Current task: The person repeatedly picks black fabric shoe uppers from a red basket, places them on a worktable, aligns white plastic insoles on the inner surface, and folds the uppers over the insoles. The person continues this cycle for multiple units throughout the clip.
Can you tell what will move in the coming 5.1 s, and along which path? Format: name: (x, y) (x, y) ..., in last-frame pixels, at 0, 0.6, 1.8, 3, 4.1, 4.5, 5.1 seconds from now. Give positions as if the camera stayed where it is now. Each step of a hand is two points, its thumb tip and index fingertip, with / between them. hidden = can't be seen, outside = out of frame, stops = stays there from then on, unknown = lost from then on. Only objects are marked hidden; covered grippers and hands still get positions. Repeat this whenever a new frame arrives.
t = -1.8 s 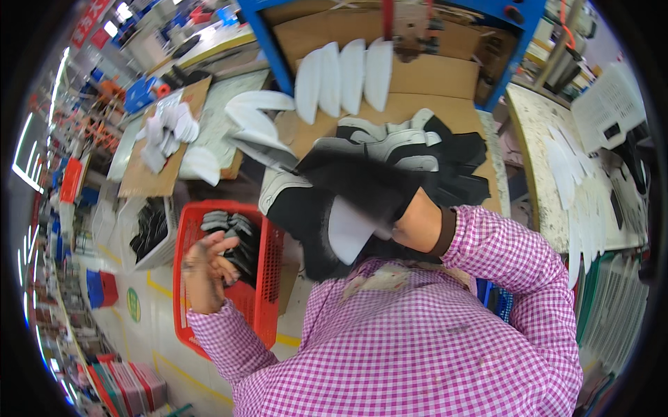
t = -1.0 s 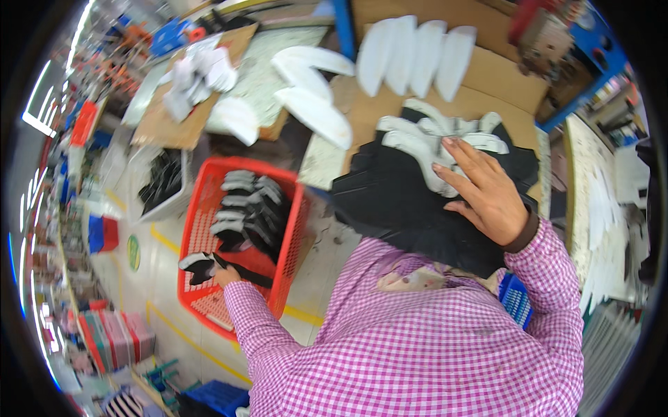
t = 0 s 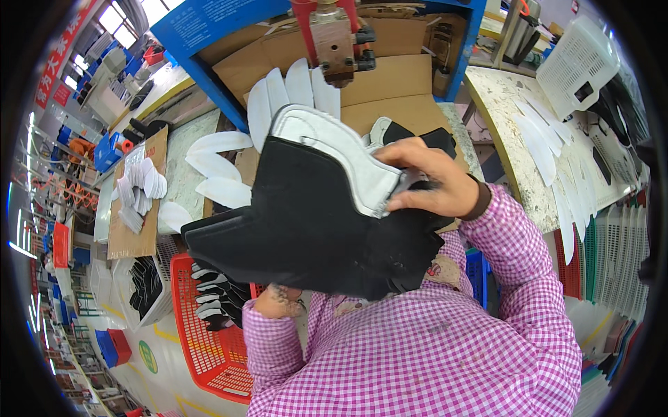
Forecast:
black fabric shoe upper: (318, 219) (313, 163) (384, 132) (301, 140) (365, 142) (337, 212) (356, 217)
white curved plastic insert: (326, 96) (326, 96) (326, 96) (326, 96) (326, 96) (326, 96) (342, 104)
left hand: (302, 289)/(298, 250) (282, 196)/(283, 180) (290, 143)/(291, 136) (221, 183)/(217, 173) (271, 172)/(266, 155) (264, 238)/(259, 223) (231, 239)/(231, 230)
right hand: (389, 209)/(373, 163) (408, 158)/(399, 143) (472, 135)/(469, 124) (392, 111)/(392, 103) (473, 148)/(474, 136) (374, 123)/(374, 119) (361, 107)/(366, 104)

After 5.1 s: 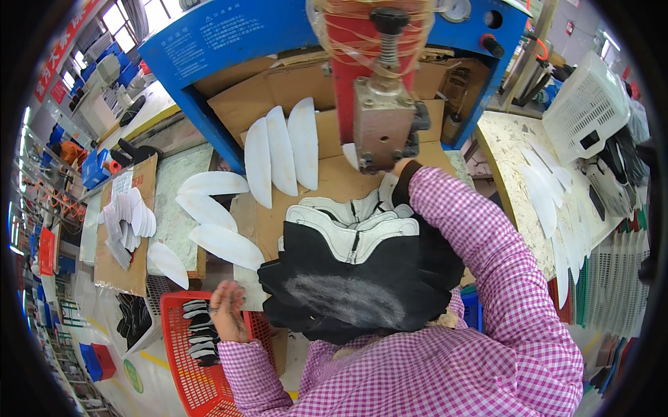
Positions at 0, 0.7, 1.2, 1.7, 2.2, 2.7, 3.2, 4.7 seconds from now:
black fabric shoe upper: (350, 279) (350, 279) (350, 279) (350, 279) (350, 279) (347, 273) (324, 244) (334, 242)
white curved plastic insert: (352, 156) (486, 384) (369, 385) outside (374, 416) (409, 359) outside (296, 401)
left hand: (228, 291)/(226, 281) (386, 237)/(346, 204) (294, 250)/(305, 235) (363, 330)/(381, 281) (330, 329)/(340, 322) (341, 313)/(331, 304) (344, 304)/(316, 281) (353, 315)/(336, 272)
right hand: (368, 155)/(372, 151) (428, 297)/(433, 286) (416, 310)/(414, 303) (415, 312)/(409, 310) (440, 264)/(437, 258) (432, 261)/(429, 257) (418, 297)/(412, 293) (405, 312)/(406, 307)

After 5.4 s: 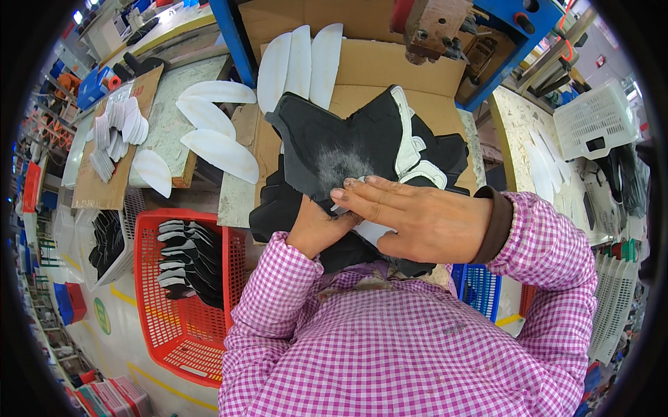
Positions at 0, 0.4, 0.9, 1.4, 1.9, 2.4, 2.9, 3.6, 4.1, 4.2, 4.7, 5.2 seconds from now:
black fabric shoe upper: (355, 146) (358, 148) (349, 147) (363, 154) (353, 170) (337, 170) (341, 166) (427, 169) (412, 157) (402, 158) (353, 212) (295, 166)
white curved plastic insert: (372, 227) (371, 224) (334, 191) (340, 194) (359, 206) (337, 202) (342, 198) (454, 191) (408, 191) (401, 192) (363, 193) (313, 196)
left hand: (360, 214)/(357, 186) (356, 217)/(356, 193) (303, 178)/(294, 163) (310, 182)/(304, 166) (323, 206)/(312, 189) (334, 223)/(326, 196) (330, 212)/(322, 192) (409, 233)/(409, 218) (369, 217)/(375, 201) (360, 213)/(363, 197) (357, 224)/(354, 211) (226, 267)/(219, 244)
right hand: (397, 247)/(399, 236) (399, 248)/(397, 239) (428, 236)/(420, 194) (423, 217)/(424, 172) (418, 207)/(423, 173) (362, 246)/(348, 210) (361, 244)/(350, 214) (463, 191)/(459, 173) (425, 195)/(424, 178) (425, 196)/(421, 178) (386, 224)/(385, 183) (339, 178)/(330, 151)

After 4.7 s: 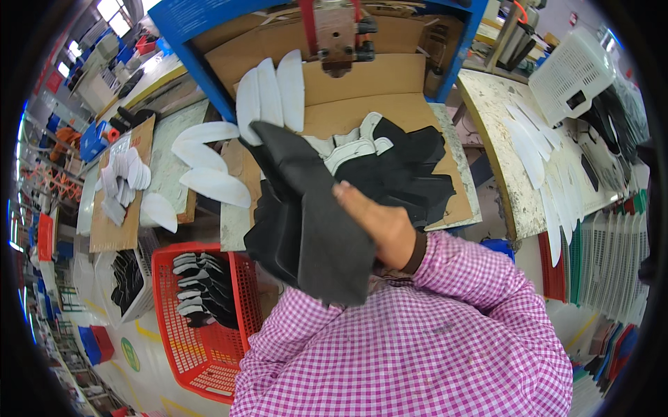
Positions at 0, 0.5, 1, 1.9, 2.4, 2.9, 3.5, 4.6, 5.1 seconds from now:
black fabric shoe upper: (318, 219) (263, 184) (171, 331) (203, 317) stops
black fabric shoe upper: hidden hidden (314, 219) (314, 219) (317, 220) (314, 145) (284, 119) (388, 103) (371, 125)
white curved plastic insert: (332, 201) (285, 211) hidden hidden hidden hidden hidden hidden hidden
left hand: (333, 230)/(332, 219) (226, 283)/(220, 265) (165, 364)/(160, 358) (210, 322)/(200, 318) (301, 279)/(305, 246) (264, 190)/(267, 169) (220, 173)/(212, 156) (298, 132)/(296, 121) (295, 154)/(288, 145)
right hand: (359, 226)/(345, 188) (304, 191)/(292, 170) (260, 290)/(208, 294) (329, 194)/(319, 157) (362, 204)/(357, 156) (413, 147)/(398, 140) (377, 96)/(371, 98) (473, 116)/(467, 112) (464, 127)/(459, 124)

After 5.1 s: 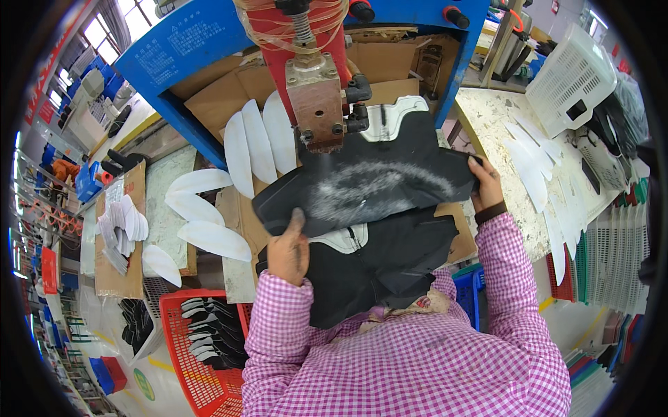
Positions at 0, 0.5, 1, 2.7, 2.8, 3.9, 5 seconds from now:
black fabric shoe upper: (367, 177) (303, 174) (295, 185) (327, 270) (327, 270) (327, 270) (322, 267)
white curved plastic insert: (280, 132) (280, 132) (280, 132) (360, 145) (358, 148) (348, 344) (316, 321)
left hand: (290, 212)/(282, 200) (232, 218)/(230, 204) (224, 224)/(222, 211) (244, 247)/(237, 228) (259, 231)/(252, 213) (335, 294)/(349, 264) (334, 298)/(323, 294)
right hand: (465, 159)/(458, 155) (422, 132)/(415, 127) (419, 146)/(411, 140) (389, 150)/(392, 142) (395, 157)/(398, 146) (384, 279)/(376, 266) (384, 267)/(380, 262)

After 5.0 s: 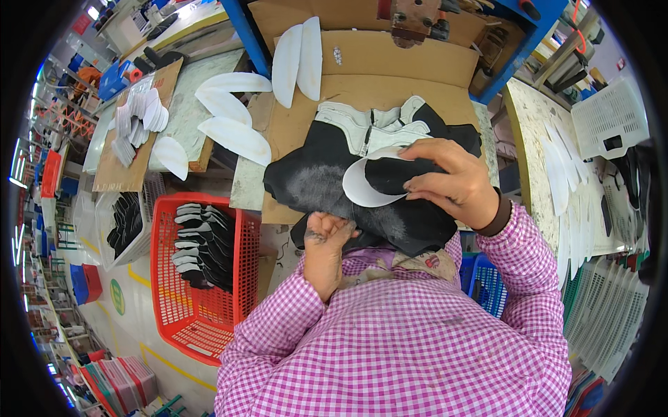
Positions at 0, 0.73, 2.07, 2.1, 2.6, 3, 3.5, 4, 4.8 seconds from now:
black fabric shoe upper: (350, 179) (331, 159) (336, 134) (335, 134) (339, 131) (337, 146) (357, 144) (357, 148) (346, 154)
white curved plastic insert: (362, 186) (276, 187) (274, 158) (275, 157) (286, 151) (320, 164) (350, 178) (350, 181) (354, 175)
left hand: (347, 222)/(337, 215) (350, 215)/(333, 196) (351, 183)/(348, 174) (351, 184)/(348, 176) (346, 174)/(347, 174) (306, 160)/(306, 155) (304, 166)/(299, 153) (316, 174)/(309, 166) (336, 191)/(326, 173)
right hand: (416, 193)/(415, 184) (381, 208)/(385, 201) (381, 209)/(382, 202) (380, 208)/(382, 201) (377, 201)/(374, 195) (414, 221)/(388, 167) (430, 211)/(427, 189) (424, 200)/(429, 184) (364, 224)/(352, 195)

